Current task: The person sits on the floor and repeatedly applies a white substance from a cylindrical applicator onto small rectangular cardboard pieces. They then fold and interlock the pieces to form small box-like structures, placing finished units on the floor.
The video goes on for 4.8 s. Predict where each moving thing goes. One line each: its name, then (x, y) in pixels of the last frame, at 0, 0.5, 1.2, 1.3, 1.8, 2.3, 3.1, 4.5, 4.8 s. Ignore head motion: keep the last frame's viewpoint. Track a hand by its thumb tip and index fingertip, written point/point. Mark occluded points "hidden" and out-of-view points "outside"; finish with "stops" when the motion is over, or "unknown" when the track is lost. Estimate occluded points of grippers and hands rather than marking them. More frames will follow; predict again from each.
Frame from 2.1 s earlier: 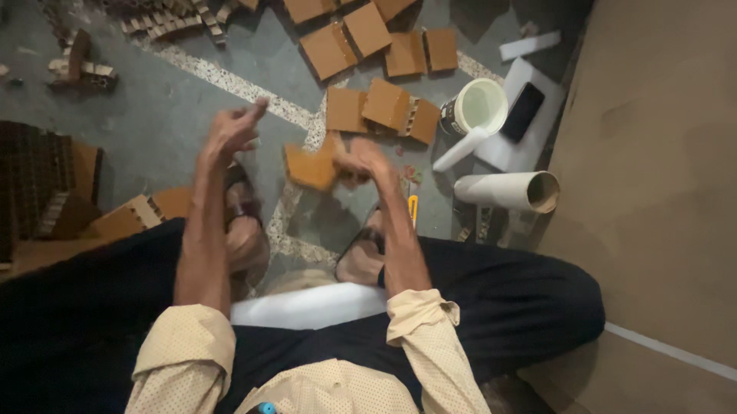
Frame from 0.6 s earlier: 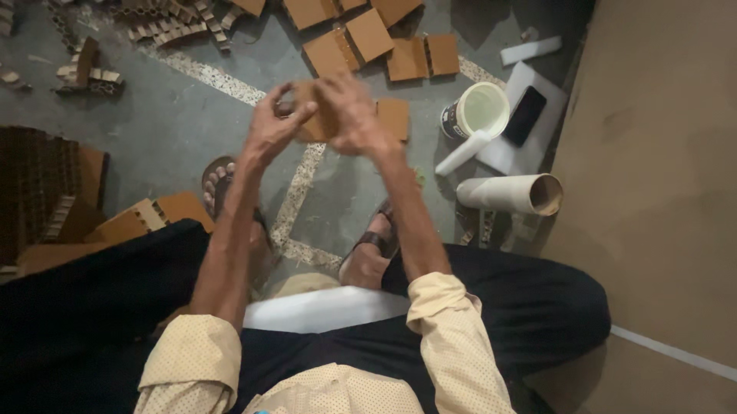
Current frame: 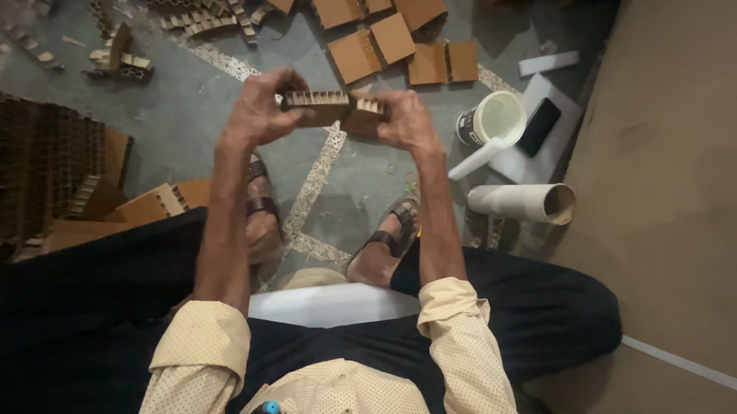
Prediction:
brown honeycomb cardboard piece: (332, 108) (334, 129) (340, 153) (344, 155) (347, 155) (358, 160) (341, 160) (365, 135) (355, 145)
thin rubber band: hidden hidden hidden hidden (391, 162) (365, 134) (341, 164) (364, 139) (355, 146)
left hand: (306, 112)/(307, 91) (311, 126)/(314, 118) (355, 159)/(323, 141) (359, 160)/(327, 141) (361, 157)/(328, 134) (365, 130)/(354, 109) (322, 169)/(334, 137) (347, 134)/(340, 124) (343, 138)/(334, 125)
right hand: (377, 122)/(365, 100) (336, 150)/(342, 144) (395, 157)/(403, 156) (391, 159)/(401, 162) (389, 138)/(388, 144) (366, 130)/(365, 132) (345, 192)/(352, 138) (365, 133)/(367, 133) (353, 141)/(364, 140)

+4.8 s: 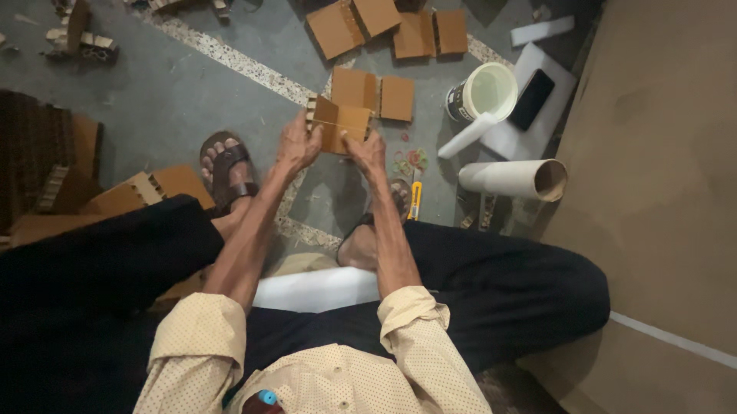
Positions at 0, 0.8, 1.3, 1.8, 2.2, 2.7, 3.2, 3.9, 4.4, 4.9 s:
brown honeycomb cardboard piece: (373, 93) (373, 93) (366, 93) (341, 90) (325, 95) (327, 129) (326, 128) (327, 128) (326, 128) (337, 137)
thin rubber band: hidden hidden hidden hidden hidden hidden hidden hidden (369, 124) (340, 116)
left hand: (325, 118)/(316, 103) (302, 118)/(287, 110) (323, 134)/(310, 107) (314, 117)/(302, 71) (301, 100)/(299, 93) (340, 134)/(309, 107) (341, 138)/(311, 113) (343, 136)/(313, 110) (336, 132)/(305, 92) (337, 113)/(335, 105)
right hand: (336, 120)/(348, 118) (418, 42)/(435, 39) (378, 85)/(404, 69) (375, 91)/(372, 64) (336, 116)/(348, 103) (336, 147)/(339, 127) (394, 147)/(405, 150) (384, 143)/(394, 149) (368, 105)/(367, 109) (350, 108)/(346, 103)

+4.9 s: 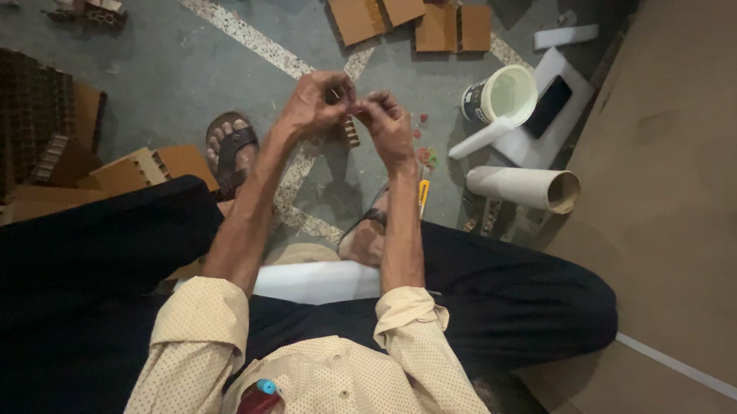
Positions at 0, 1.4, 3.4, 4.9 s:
brown honeycomb cardboard piece: (349, 129) (357, 79) hidden hidden
thin rubber band: (355, 108) (356, 81) hidden hidden
left hand: (351, 104)/(350, 96) (341, 82)/(332, 51) unknown
right hand: (366, 101)/(363, 95) (360, 92)/(352, 91) (369, 50)/(374, 15) (429, 140)/(434, 145)

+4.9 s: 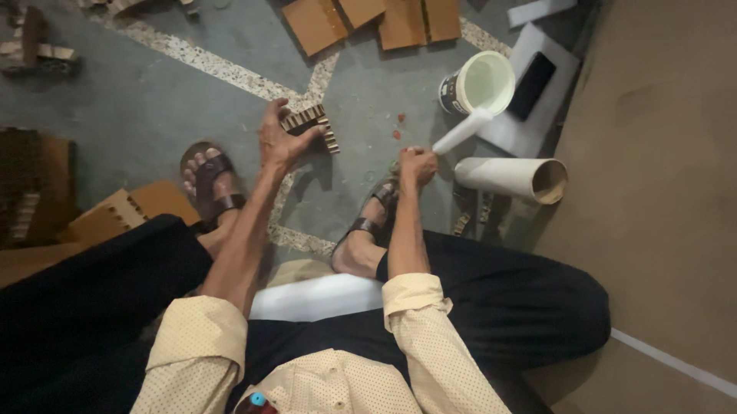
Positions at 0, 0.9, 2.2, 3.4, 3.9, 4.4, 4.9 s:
brown honeycomb cardboard piece: (313, 124) (328, 140) (317, 122) (377, 42) hidden hidden hidden
brown honeycomb cardboard piece: (332, 17) (332, 17) (332, 17) (332, 17) (339, 10) (345, 72) (325, 129)
thin rubber band: hidden (348, 113) (318, 131) hidden hidden hidden hidden
left hand: (325, 125)/(286, 93) (339, 110)/(329, 91) (305, 133)/(297, 118) (283, 93)/(249, 64) (320, 32)/outside (310, 76)/(321, 61) (317, 129)/(316, 104)
right hand: (409, 138)/(416, 142) (344, 103)/(347, 90) (312, 152)/(321, 119) (413, 25)/(401, 42) (359, 90)/(364, 73) (372, 86)/(375, 49) (322, 134)/(334, 128)

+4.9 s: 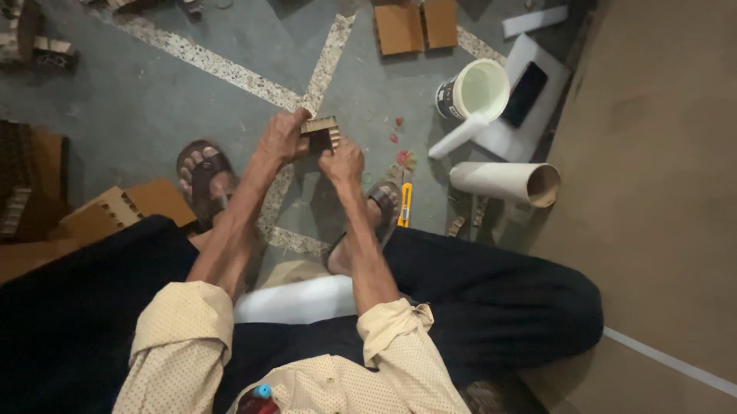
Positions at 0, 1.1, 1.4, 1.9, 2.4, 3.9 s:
brown honeycomb cardboard piece: (324, 131) (327, 134) (328, 134) (328, 134) (328, 135) (338, 150)
thin rubber band: hidden hidden (389, 142) (384, 144) (385, 151) (337, 125)
left hand: (315, 131)/(316, 106) (341, 134)/(308, 89) (341, 136)/(307, 91) (341, 136)/(308, 89) (341, 136)/(308, 91) (345, 127)/(342, 115)
right hand: (321, 136)/(332, 130) (402, 135)/(409, 136) (383, 133)/(389, 132) (385, 134)/(388, 137) (384, 128)/(386, 133) (337, 117)/(337, 113)

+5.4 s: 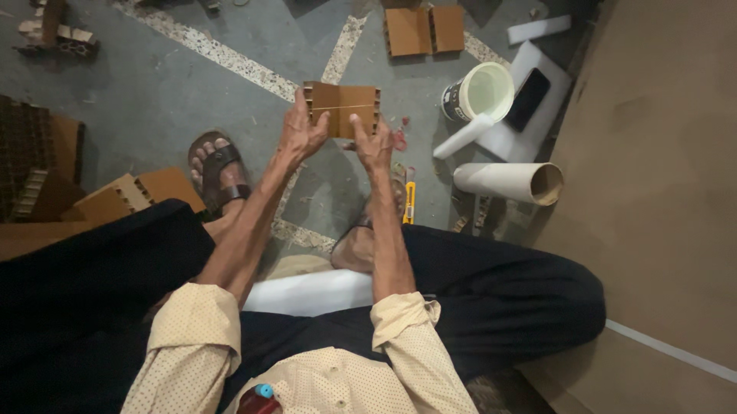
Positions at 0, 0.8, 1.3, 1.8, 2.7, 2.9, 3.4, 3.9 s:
brown honeycomb cardboard piece: (342, 110) (384, 80) hidden hidden hidden hidden hidden hidden
brown honeycomb cardboard piece: hidden outside outside outside (318, 115) stops
left hand: (331, 106)/(312, 78) (279, 73)/(253, 59) unknown
right hand: (350, 104)/(355, 98) (406, 51)/(414, 54) (384, 70)/(387, 53) (363, 85)/(372, 56) (313, 128)/(321, 123) (341, 125)/(346, 120) (378, 115)/(382, 122) (373, 107)/(373, 111)

